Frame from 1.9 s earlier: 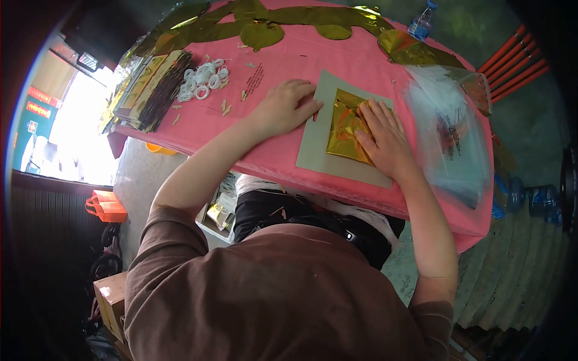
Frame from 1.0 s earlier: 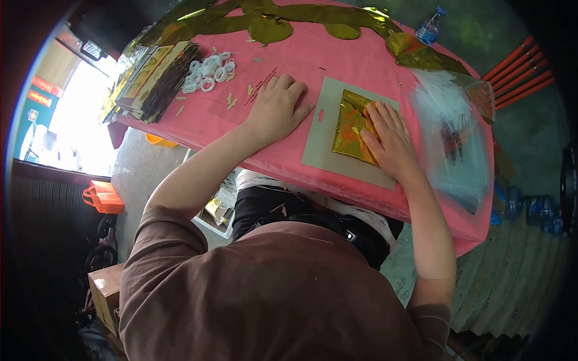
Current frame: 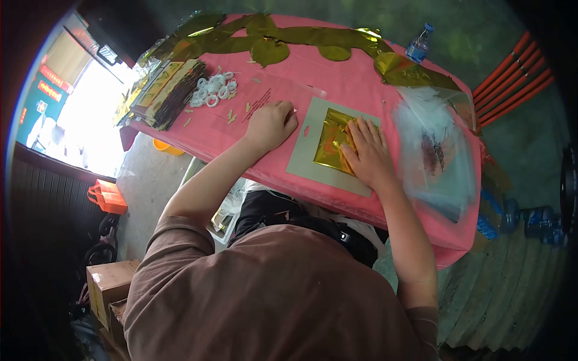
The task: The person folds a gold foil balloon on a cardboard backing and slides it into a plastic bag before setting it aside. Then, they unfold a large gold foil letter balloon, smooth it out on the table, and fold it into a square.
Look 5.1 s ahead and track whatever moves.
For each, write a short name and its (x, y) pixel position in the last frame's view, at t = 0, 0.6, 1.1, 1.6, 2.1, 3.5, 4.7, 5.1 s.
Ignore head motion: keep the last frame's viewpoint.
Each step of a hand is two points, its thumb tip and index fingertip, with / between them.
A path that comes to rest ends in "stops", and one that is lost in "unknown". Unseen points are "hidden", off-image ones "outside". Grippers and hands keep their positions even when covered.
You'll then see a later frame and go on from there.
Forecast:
clear plastic bag with warning text: (269, 108) (268, 112) (271, 116) (272, 118) (277, 115) (293, 121) (295, 120) (298, 123)
left hand: (293, 116)/(288, 114) (298, 127)/(289, 124) (305, 125)/(295, 127) (309, 129)/(302, 126) (310, 126)/(303, 125) (328, 127)/(317, 127) stops
right hand: (345, 145)/(355, 121) (345, 147)/(353, 122) (346, 148)/(354, 122) (343, 152)/(354, 120) (333, 173)/(349, 124) (363, 182)/(375, 134) (368, 184)/(375, 138) (367, 184)/(375, 138)

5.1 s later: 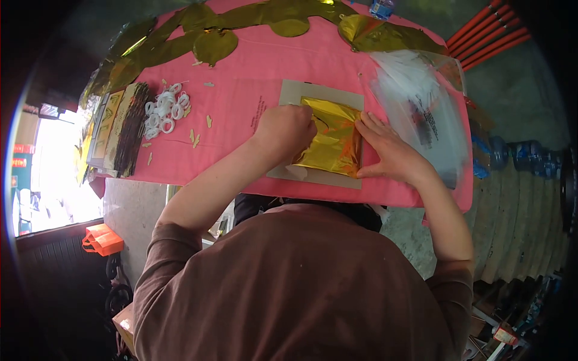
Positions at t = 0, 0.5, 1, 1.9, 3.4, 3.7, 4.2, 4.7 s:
grey cardboard backing: (319, 134) (306, 133) (270, 128) (267, 128) (267, 128) (270, 128) (262, 126) (266, 134)
folded gold foil balloon: (328, 137) (314, 133) (276, 128) (279, 129) (279, 129) (280, 128) (270, 126) (272, 134)
left hand: (310, 122)/(299, 124) (306, 132)/(301, 128) (296, 132)/(294, 125) (227, 102)/(224, 97) (268, 140)/(274, 105) (281, 143)/(286, 105) (288, 143)/(291, 104) (297, 165)/(309, 121)
right hand: (362, 174)/(360, 120) (345, 170)/(345, 117) (309, 163)/(310, 108) (309, 166)/(312, 112) (310, 166)/(317, 116) (308, 166)/(317, 117) (296, 161)/(307, 114) (327, 146)/(323, 138)

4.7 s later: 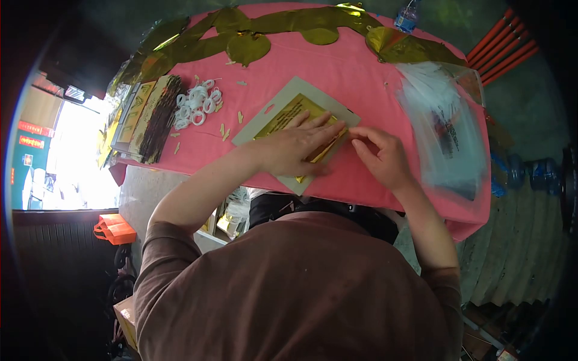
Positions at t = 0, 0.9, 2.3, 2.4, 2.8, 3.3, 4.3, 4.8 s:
grey cardboard backing: (296, 134) (296, 127) (289, 129) (288, 127) (286, 129) (288, 128) (286, 126) (284, 131)
folded gold foil balloon: (301, 135) (300, 129) (293, 129) (292, 128) (291, 129) (292, 128) (291, 128) (293, 132)
clear plastic bag with warning text: (296, 134) (297, 127) (288, 129) (287, 127) (286, 129) (287, 128) (286, 126) (284, 131)
left hand: (325, 165)/(338, 123) (316, 191)/(328, 175) (323, 147)/(321, 137) (322, 145)/(320, 137) (322, 137)/(318, 136) (322, 133)/(319, 132) (322, 128)/(317, 128) (292, 145)/(292, 133)
right hand: (354, 149)/(351, 141) (337, 158)/(344, 157) (441, 107)/(444, 109) (441, 107)/(444, 108) (441, 111)/(445, 111) (450, 127)/(454, 126) (355, 129)/(361, 127) (360, 120)/(361, 117)

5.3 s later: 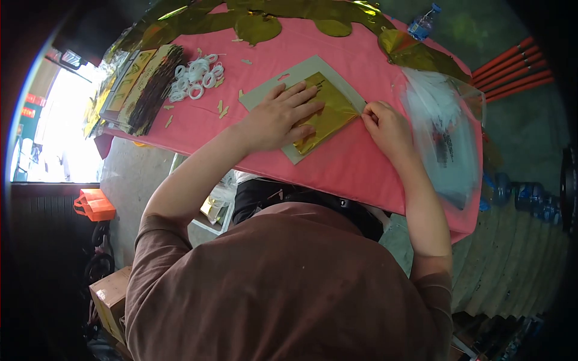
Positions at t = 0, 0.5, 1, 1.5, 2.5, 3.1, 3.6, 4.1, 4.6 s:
grey cardboard backing: (304, 107) (306, 107) (305, 106) (305, 104) (307, 114) (304, 114) (303, 114) (302, 121) (285, 130)
folded gold foil balloon: (312, 112) (312, 111) (311, 109) (311, 107) (310, 121) (310, 121) (308, 122) (307, 127) (291, 140)
clear plastic bag with warning text: (304, 107) (306, 107) (305, 106) (305, 104) (307, 114) (304, 114) (303, 114) (302, 121) (285, 130)
left hand: (308, 125)/(320, 102) (314, 137)/(329, 115) (314, 136)/(329, 115) (316, 144)/(330, 115) (282, 167)/(284, 162) (280, 158)/(274, 158) (263, 152)/(263, 144) (266, 168)/(263, 165) (266, 177)/(272, 183)
right hand: (366, 116)/(370, 115) (329, 162)/(330, 152) (320, 169)/(321, 164) (352, 150)/(355, 148) (394, 171)/(396, 157) (363, 129)/(367, 132) (361, 121)/(365, 119) (363, 122)/(364, 117) (352, 131)/(353, 123)

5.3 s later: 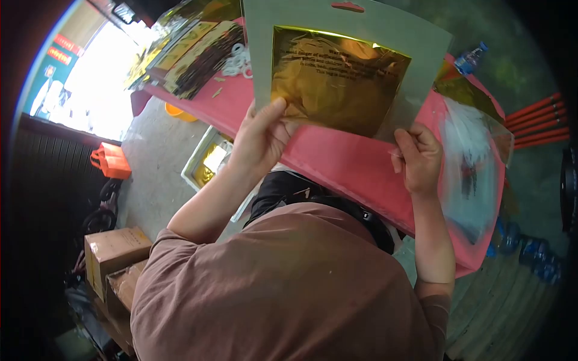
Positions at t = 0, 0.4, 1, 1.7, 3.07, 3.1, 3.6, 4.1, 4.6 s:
grey cardboard backing: (343, 68) (254, 86) (220, 176) (231, 153) hidden hidden hidden hidden hidden
folded gold foil balloon: (337, 79) (235, 97) (213, 180) (230, 155) hidden hidden hidden hidden hidden
clear plastic bag with warning text: (343, 68) (254, 86) (220, 176) (231, 153) hidden hidden hidden hidden hidden
gold foil letter A balloon: (275, 12) (275, 12) (275, 12) (275, 12) (275, 12) (275, 12) (270, 12) (260, 7) (276, 11)
left hand: (273, 102)/(281, 85) (204, 118)/(213, 113) (202, 188)/(207, 184) (220, 155)/(222, 157) (250, 166)/(254, 172) (254, 159)/(258, 166) (325, 42)/(319, 38) (302, 27)/(296, 27) (322, 42)/(319, 37)
right hand: (397, 133)/(394, 131) (315, 156)/(305, 150) (346, 146)/(337, 142) (347, 142)/(340, 139) (344, 140)/(337, 138) (343, 137)/(337, 134) (345, 116)/(341, 110) (344, 114)/(341, 111) (345, 69)/(344, 60)

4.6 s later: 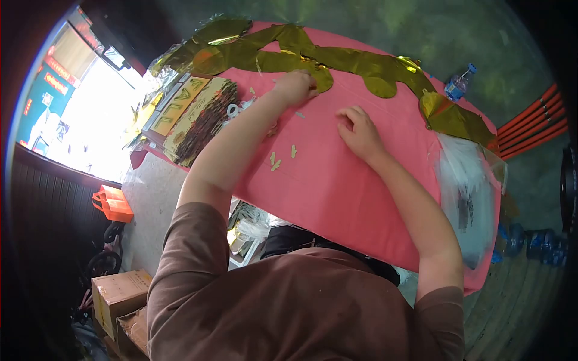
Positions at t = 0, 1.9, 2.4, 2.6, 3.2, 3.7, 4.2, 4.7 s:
gold foil letter A balloon: (266, 60) (156, 9) (326, 71) (362, 107) (360, 134) (350, 145) (343, 146) (341, 145)
left hand: (316, 93)/(312, 87) outside (413, 192)/(412, 180) (403, 178)/(405, 158) (307, 177)/(309, 149) (337, 138)/(336, 118) (353, 133)/(354, 110) (353, 133)/(355, 108)
right hand: (341, 125)/(339, 115) (320, 81)/(328, 74) (390, 110)/(378, 105) (403, 153)/(397, 143) (404, 173)/(401, 155) (412, 170)/(409, 158) (339, 76)/(343, 72) (336, 63)/(338, 62)

